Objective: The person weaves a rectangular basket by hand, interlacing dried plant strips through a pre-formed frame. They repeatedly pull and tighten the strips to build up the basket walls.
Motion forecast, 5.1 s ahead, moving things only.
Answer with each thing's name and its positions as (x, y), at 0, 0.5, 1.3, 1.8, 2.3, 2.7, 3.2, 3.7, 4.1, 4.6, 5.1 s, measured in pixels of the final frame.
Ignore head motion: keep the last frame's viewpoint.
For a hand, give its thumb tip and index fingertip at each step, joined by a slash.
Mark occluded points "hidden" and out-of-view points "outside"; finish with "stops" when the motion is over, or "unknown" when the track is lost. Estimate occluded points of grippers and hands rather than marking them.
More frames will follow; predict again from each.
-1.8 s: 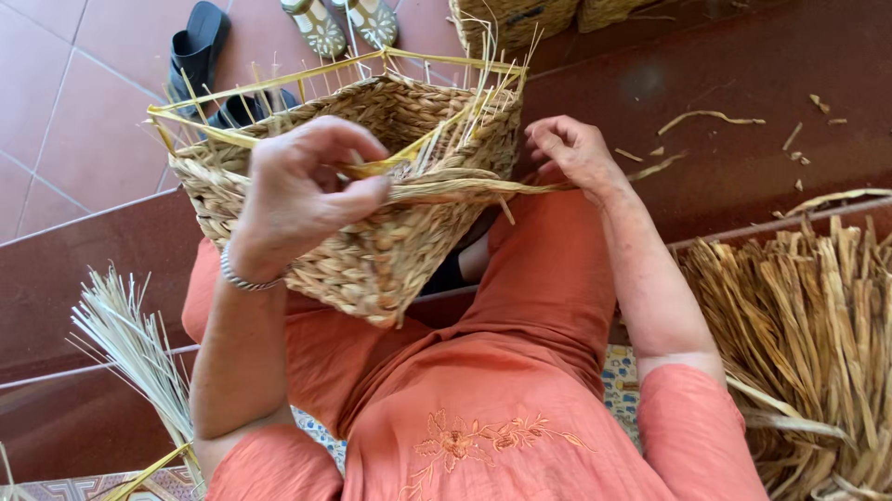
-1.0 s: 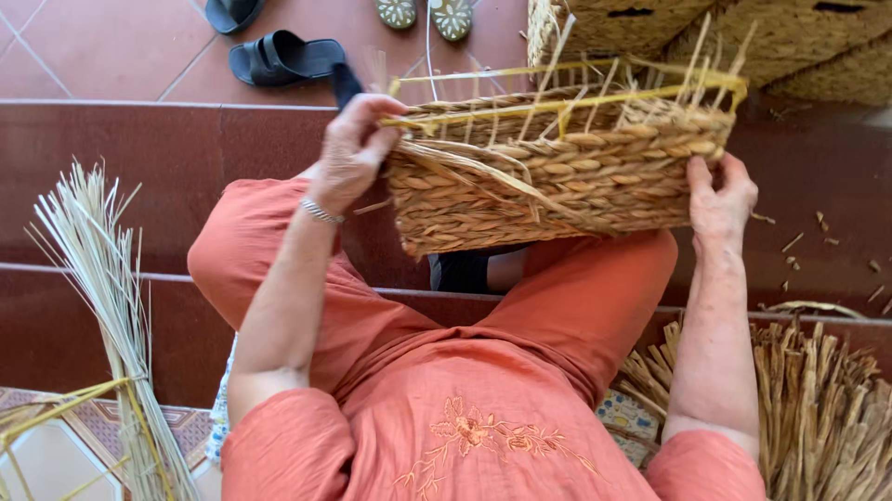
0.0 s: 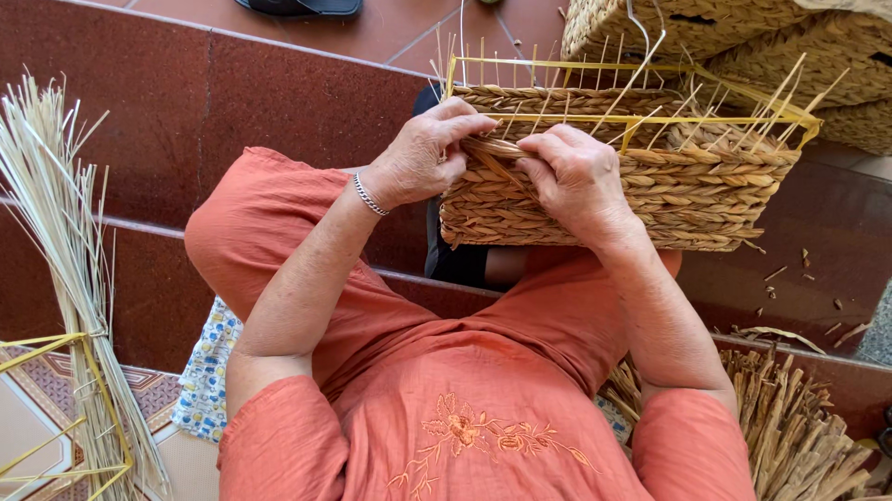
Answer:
rectangular woven basket: (616, 167) (612, 181) (635, 143) (624, 162) (621, 151) (624, 154) (628, 173) (611, 183) (641, 179) (675, 149) (670, 146)
dried plant strip: hidden hidden hidden hidden hidden hidden hidden hidden (809, 305) (656, 177) (658, 187)
left hand: (459, 152)/(492, 125) (491, 164)/(486, 153) (481, 102)/(488, 67) (493, 138)/(522, 110) (517, 144)/(508, 133) (499, 153)/(505, 149) (508, 118)/(512, 118) (494, 142)/(490, 137) (521, 139)/(526, 125) (520, 145)/(523, 141) (533, 122)/(533, 98)
right hand: (521, 162)/(523, 147) (510, 155)/(513, 150) (603, 153)/(620, 168) (533, 172)/(536, 162) (539, 120)/(541, 101) (520, 135)/(550, 141) (718, 220)/(732, 222) (787, 400)/(798, 404) (815, 300)/(816, 306) (564, 138)/(578, 138) (562, 130)/(582, 125)

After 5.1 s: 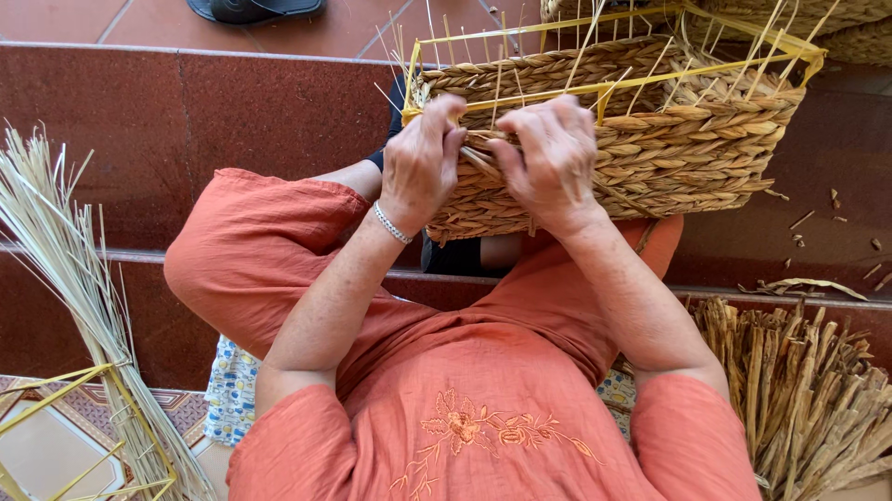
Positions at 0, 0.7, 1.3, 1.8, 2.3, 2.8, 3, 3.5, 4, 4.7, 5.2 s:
dried plant strip: (592, 181) (514, 138) (502, 131) (567, 139) (544, 147) (540, 147) (531, 143) (528, 140) (529, 135) (591, 152) (565, 147)
left hand: (461, 128)/(455, 105) (474, 164)/(505, 119) (477, 145)/(478, 141) (478, 103)/(482, 56) (504, 118)/(523, 97) (488, 150)/(522, 94) (481, 154)/(519, 96) (515, 171)/(518, 140) (497, 150)/(505, 139) (504, 109)/(511, 80) (547, 118)/(538, 119)
right hand: (486, 135)/(504, 128) (509, 148)/(513, 135) (507, 114)/(537, 113) (625, 140)/(637, 132) (551, 171)/(555, 161) (540, 162)/(553, 144) (542, 174)/(541, 154) (525, 128)/(524, 122) (533, 127)/(550, 117) (658, 171)/(657, 165) (547, 174)/(555, 159)

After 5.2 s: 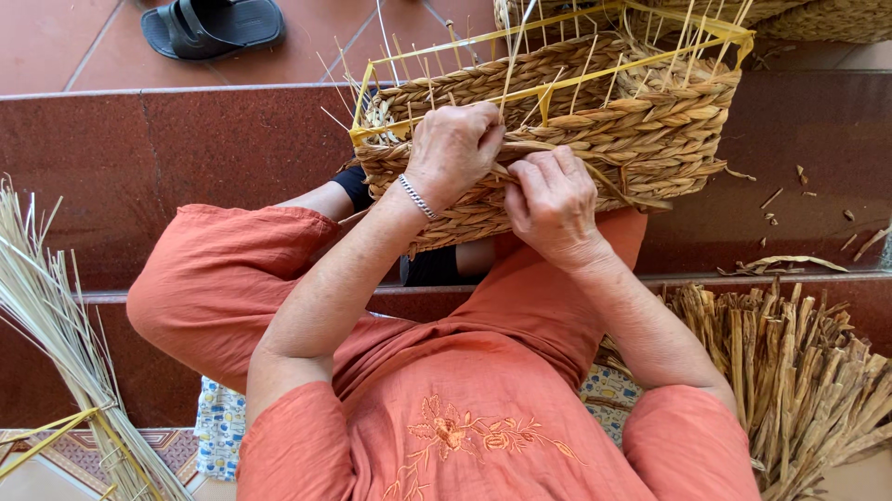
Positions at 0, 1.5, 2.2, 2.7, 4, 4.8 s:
left hand: (502, 123)/(493, 125) (490, 125)/(478, 102) (491, 133)/(460, 125) (511, 119)/(506, 121) (506, 120)/(490, 82) (513, 134)/(519, 119)
right hand: (508, 177)/(513, 162) (527, 150)/(545, 154) (538, 193)/(562, 166) (552, 174)/(558, 160) (556, 135)/(569, 134) (632, 171)/(625, 142)

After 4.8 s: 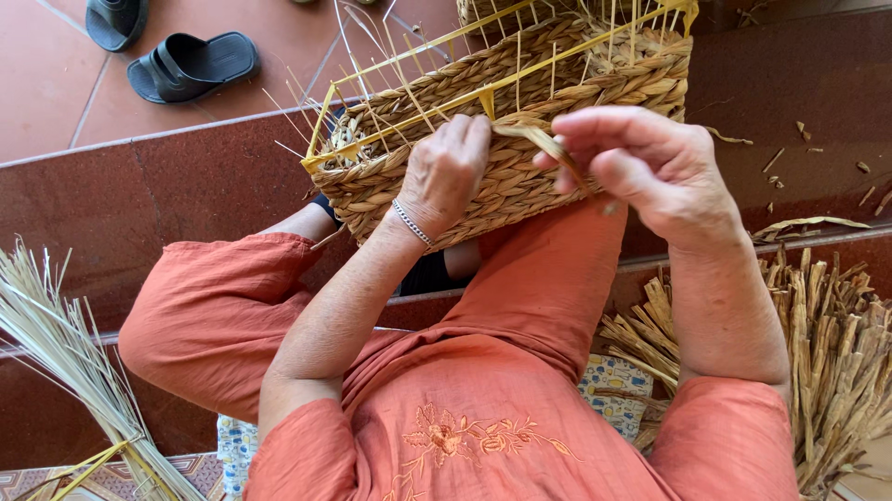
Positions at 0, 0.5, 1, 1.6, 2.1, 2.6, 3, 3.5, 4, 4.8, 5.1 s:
rectangular woven basket: (505, 125) (505, 117) (504, 122) (503, 129) (507, 125) (442, 134) (453, 126) (445, 129) (440, 132) (444, 164) (443, 161)
left hand: (479, 128)/(482, 112) (481, 105)/(475, 93) (487, 127)/(487, 122) (324, 184)/(294, 167) (319, 122)/(314, 112) (250, 98)/(255, 118) (264, 112)/(240, 103) (377, 171)/(362, 124) (369, 151)/(358, 124) (421, 167)/(423, 168) (425, 171)/(430, 167)
right hand: (585, 151)/(575, 122) (503, 94)/(504, 96) (498, 103)/(496, 106) (515, 90)/(518, 87) (531, 73)/(538, 57) (484, 83)/(490, 82) (479, 91)/(475, 100) (541, 78)/(531, 105) (616, 73)/(587, 81) (814, 311)/(816, 310) (797, 311)/(801, 313)

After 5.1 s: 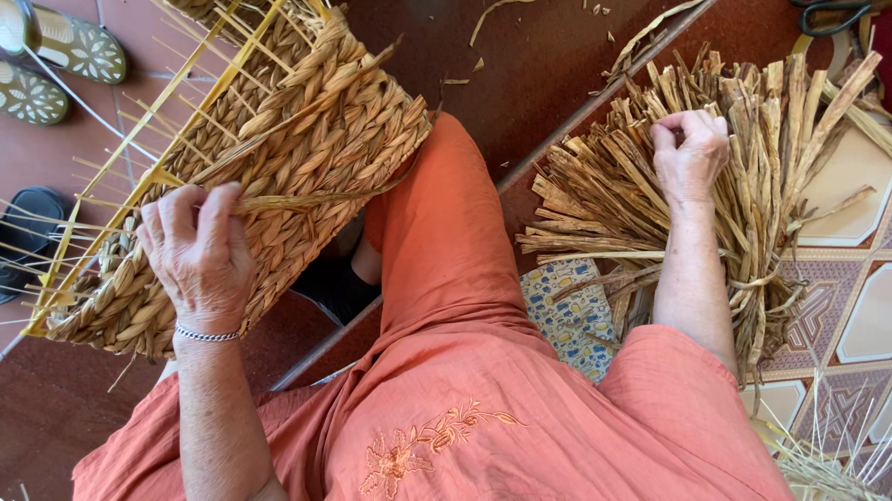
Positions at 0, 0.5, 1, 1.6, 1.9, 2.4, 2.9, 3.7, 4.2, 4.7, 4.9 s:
rectangular woven basket: (244, 188) (233, 177) (205, 164) (202, 165) (202, 162) (197, 161) (211, 164) (211, 163) (199, 165) (208, 164) (215, 166)
dried plant strip: (679, 128) (559, 62) (303, 109) (321, 109) (246, 123) (273, 134) (252, 142) (292, 133) (248, 68) (264, 80) (268, 97)
left hand: (234, 209)/(234, 202) (239, 202)/(239, 192) (227, 210)/(215, 190) (208, 162)/(193, 138) (221, 154)/(197, 111) (210, 129)/(179, 109) (211, 143)/(198, 147) (220, 112)/(219, 95) (258, 125)/(228, 105) (241, 135)/(231, 144) (231, 102)/(219, 114)
right hand: (652, 111)/(656, 112) (523, 25)/(522, 17) (198, 151)/(173, 149) (252, 167)/(211, 134) (246, 126)/(216, 110) (217, 89)/(209, 84) (225, 108)/(243, 96) (307, 134)/(297, 118) (224, 63)/(210, 49) (245, 88)/(267, 62) (268, 98)/(286, 75)

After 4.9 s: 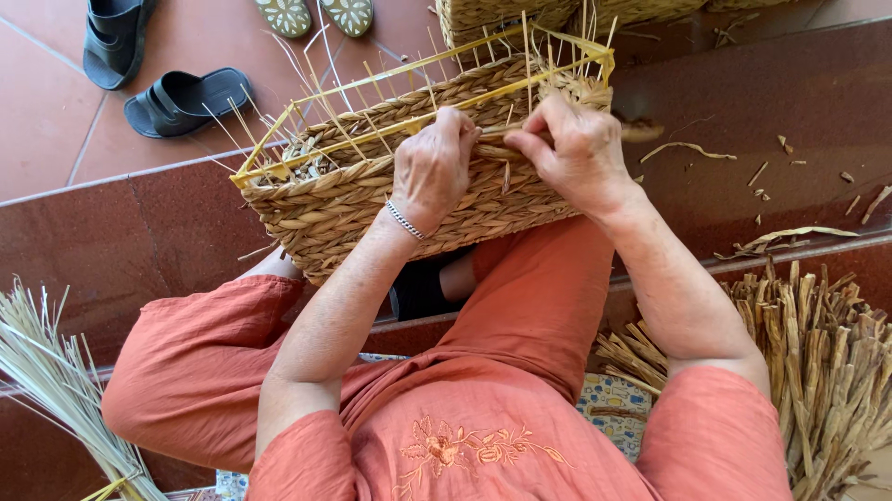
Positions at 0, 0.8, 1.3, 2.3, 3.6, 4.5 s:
rectangular woven basket: (432, 160) (430, 159) (427, 164) (446, 190) (447, 197) (439, 202)
tied bundle of dried brown strips: (794, 369) (794, 369) (794, 369) (794, 369) (832, 410) (809, 406)
dried plant strip: (509, 136) (524, 135) (518, 123) (530, 153) (531, 155) (558, 163)
left hand: (478, 124)/(464, 127) (478, 143)/(503, 108) (508, 119)/(501, 105) (461, 147)/(470, 139) (466, 159)/(473, 140) (624, 305)/(630, 279)
right hand: (508, 137)/(535, 130) (524, 138)/(524, 137) (523, 115)/(536, 110) (811, 295)/(808, 299) (708, 276)/(829, 264) (801, 467)/(867, 455)

